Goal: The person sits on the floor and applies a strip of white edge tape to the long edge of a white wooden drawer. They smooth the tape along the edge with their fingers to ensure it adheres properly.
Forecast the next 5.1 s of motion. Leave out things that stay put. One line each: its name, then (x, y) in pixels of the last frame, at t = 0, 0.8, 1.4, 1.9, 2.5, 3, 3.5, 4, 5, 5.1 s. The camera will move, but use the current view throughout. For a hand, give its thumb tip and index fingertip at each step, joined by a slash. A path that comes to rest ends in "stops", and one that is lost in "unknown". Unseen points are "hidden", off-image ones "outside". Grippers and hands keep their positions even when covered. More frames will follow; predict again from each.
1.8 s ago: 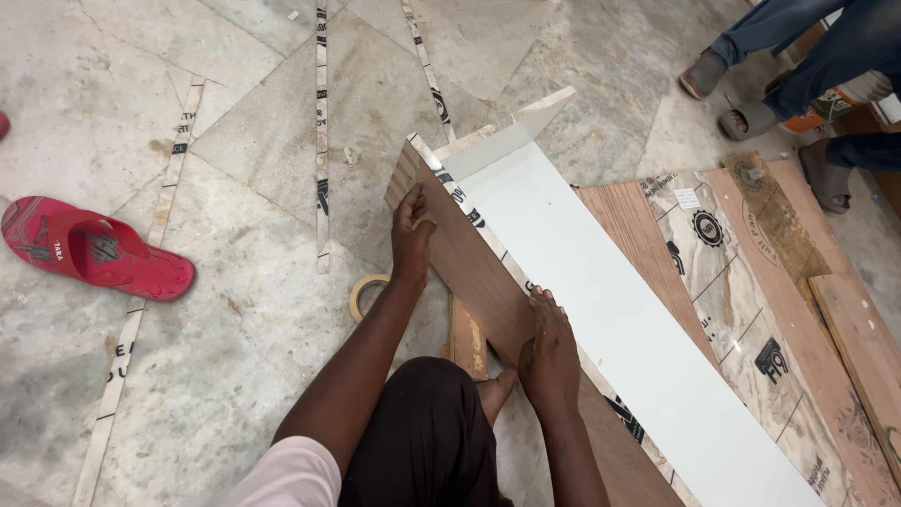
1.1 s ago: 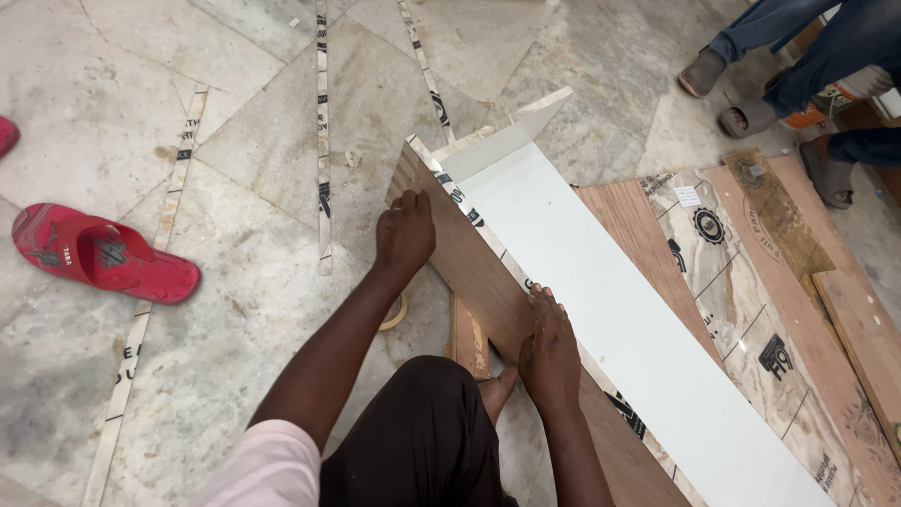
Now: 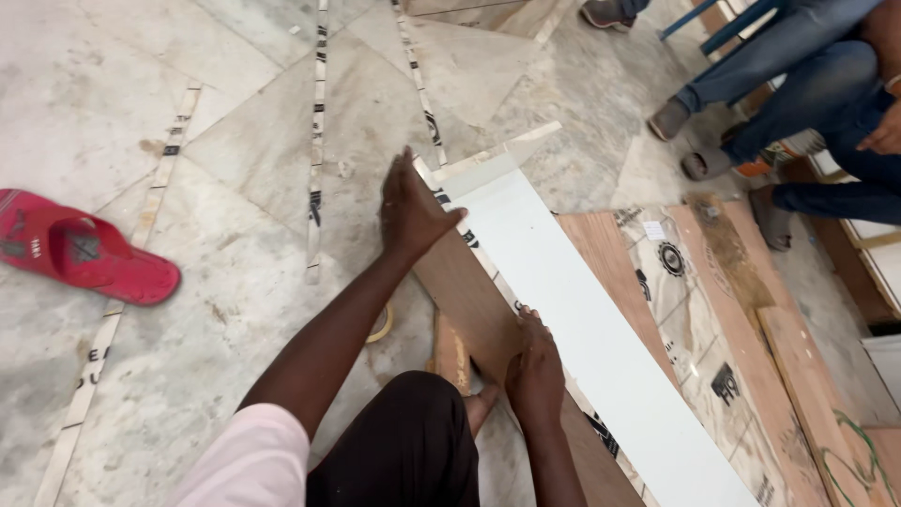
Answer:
left hand: (461, 213)/(404, 152) (416, 152)/(408, 158) (416, 160)/(411, 152) (430, 177)/(396, 136) (464, 228)/(406, 167) (421, 171)/(371, 144) (471, 245)/(406, 212) (466, 249)/(397, 205) (435, 198)/(358, 168) (445, 213)/(368, 183)
right hand: (531, 352)/(524, 317) (535, 355)/(525, 322) (530, 356)/(522, 321) (526, 357)/(518, 322) (521, 356)/(512, 323) (520, 358)/(508, 323) (517, 355)/(507, 322) (515, 354)/(504, 320) (512, 348)/(503, 317) (511, 347)/(503, 315)

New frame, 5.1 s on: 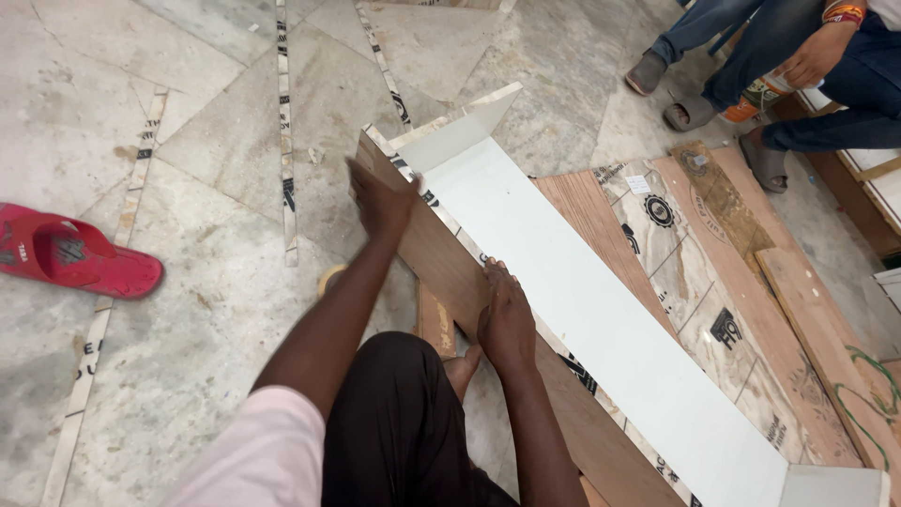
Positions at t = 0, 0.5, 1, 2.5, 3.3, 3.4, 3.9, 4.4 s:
left hand: (425, 181)/(347, 160) (419, 176)/(344, 157) (441, 250)/(408, 227) (371, 114)/(360, 109) (347, 128)/(338, 133) (345, 132)/(337, 135) (384, 171)/(322, 140) (425, 243)/(360, 214)
right hand: (501, 301)/(490, 271) (499, 302)/(488, 266) (498, 301)/(487, 266) (499, 299)/(492, 261) (492, 306)/(483, 266) (491, 308)/(481, 269) (483, 316)/(475, 286) (480, 319)/(466, 284)

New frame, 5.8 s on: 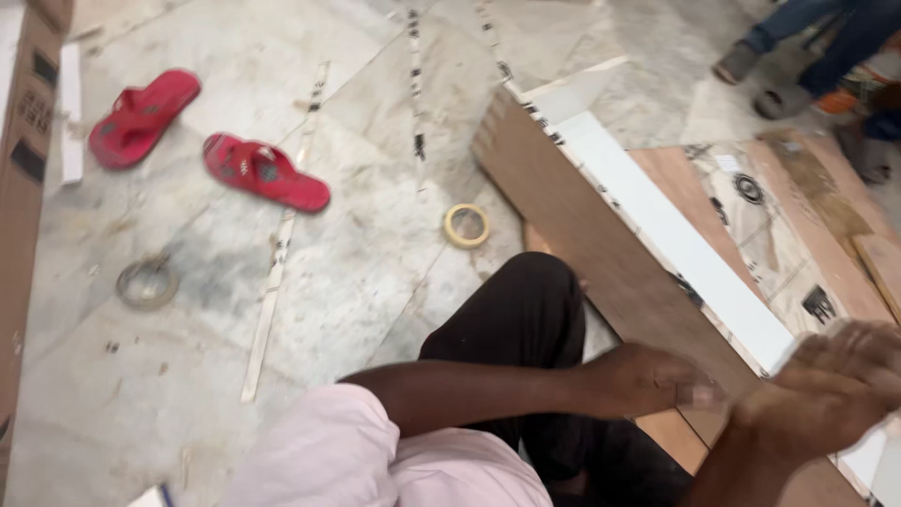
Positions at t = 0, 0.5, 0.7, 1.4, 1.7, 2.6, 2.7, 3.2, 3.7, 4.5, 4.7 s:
left hand: (700, 381)/(708, 371) (489, 167)/(487, 194) (475, 186)/(478, 192) (479, 277)/(474, 253) (353, 321)/(344, 249) (376, 344)/(372, 295) (376, 338)/(377, 294) (489, 230)/(486, 214) (512, 209)/(510, 194) (508, 198)/(506, 189) (504, 198)/(501, 188)
right hand: (892, 372)/outside (664, 251)/(674, 250) (660, 279)/(671, 281) (646, 282)/(652, 283) (625, 191)/(636, 187) (557, 195)/(551, 191) (549, 198)/(543, 191) (527, 226)/(526, 206) (526, 227)/(524, 207) (519, 222)/(520, 204) (517, 214)/(518, 200)

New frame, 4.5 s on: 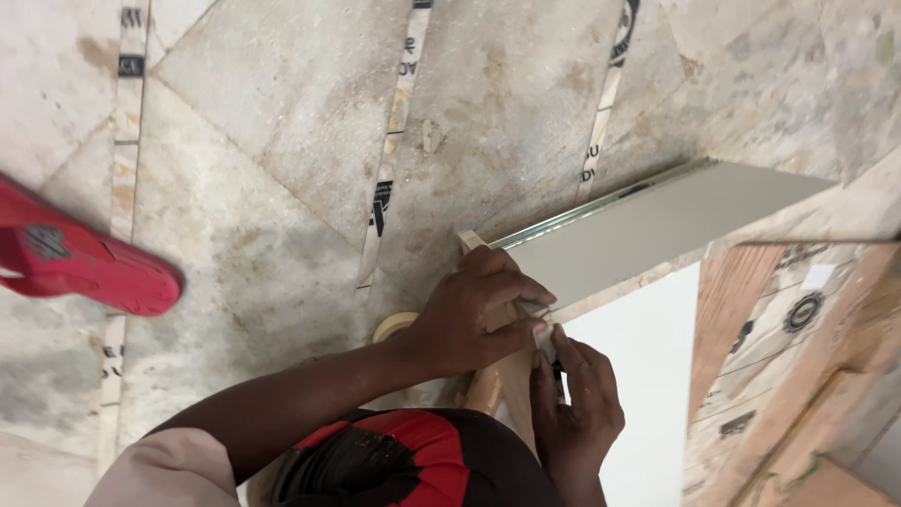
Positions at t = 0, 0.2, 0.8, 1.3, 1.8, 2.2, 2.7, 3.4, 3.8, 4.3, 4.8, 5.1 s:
left hand: (535, 333)/(545, 301) (528, 321)/(535, 294) (497, 314)/(499, 295) (486, 314)/(488, 301) (503, 308)/(508, 295) (578, 312)/(588, 292) (619, 496)/(630, 462) (650, 504)/(668, 459) (666, 482)/(645, 429) (658, 499)/(656, 479) outside outside/(672, 504)
right hand: (541, 358)/(561, 328) (541, 352)/(560, 321) (541, 352)/(546, 301) (539, 344)/(526, 290) (554, 331)/(537, 288) (628, 408)/(609, 392) outside outside outside outside outside outside

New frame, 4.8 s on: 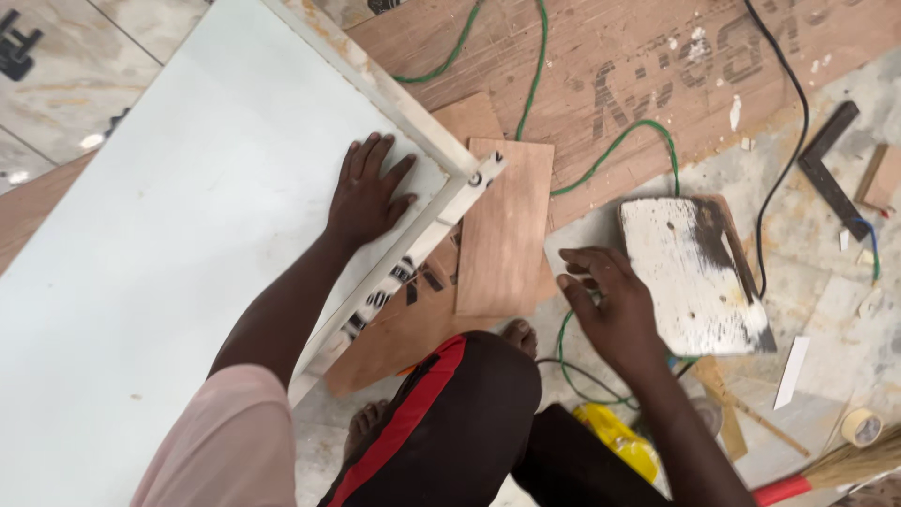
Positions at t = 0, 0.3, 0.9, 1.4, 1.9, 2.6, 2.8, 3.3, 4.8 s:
left hand: (413, 196)/(410, 156) (415, 206)/(412, 169) (404, 204)/(393, 178) (388, 212)/(376, 176) (376, 224)/(365, 188) (389, 215)/(380, 180) (393, 208)/(382, 177) (396, 202)/(386, 184) (466, 206)/(461, 204)
right hand: (563, 280)/(567, 257) (536, 201)/(536, 178) (502, 207)/(512, 185) (495, 198)/(508, 175) (499, 187)/(517, 174) (493, 209)/(506, 188) (492, 211)/(503, 194) (491, 207)/(502, 194) (498, 185)/(509, 173)

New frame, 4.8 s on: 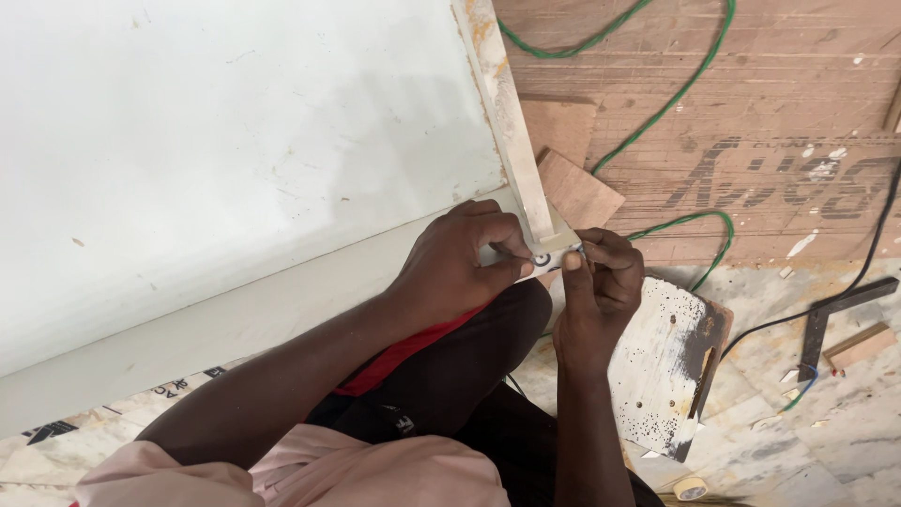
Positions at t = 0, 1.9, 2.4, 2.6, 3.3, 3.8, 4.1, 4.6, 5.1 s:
cream masking tape roll: hidden outside (176, 473) outside outside outside outside outside outside
left hand: (524, 269)/(518, 262) (64, 442)/(45, 444) (164, 496)/(166, 457) outside/(132, 489) outside outside outside outside outside
right hand: (571, 255)/(591, 251) (573, 281)/(600, 262) (728, 500)/outside outside outside outside outside outside outside

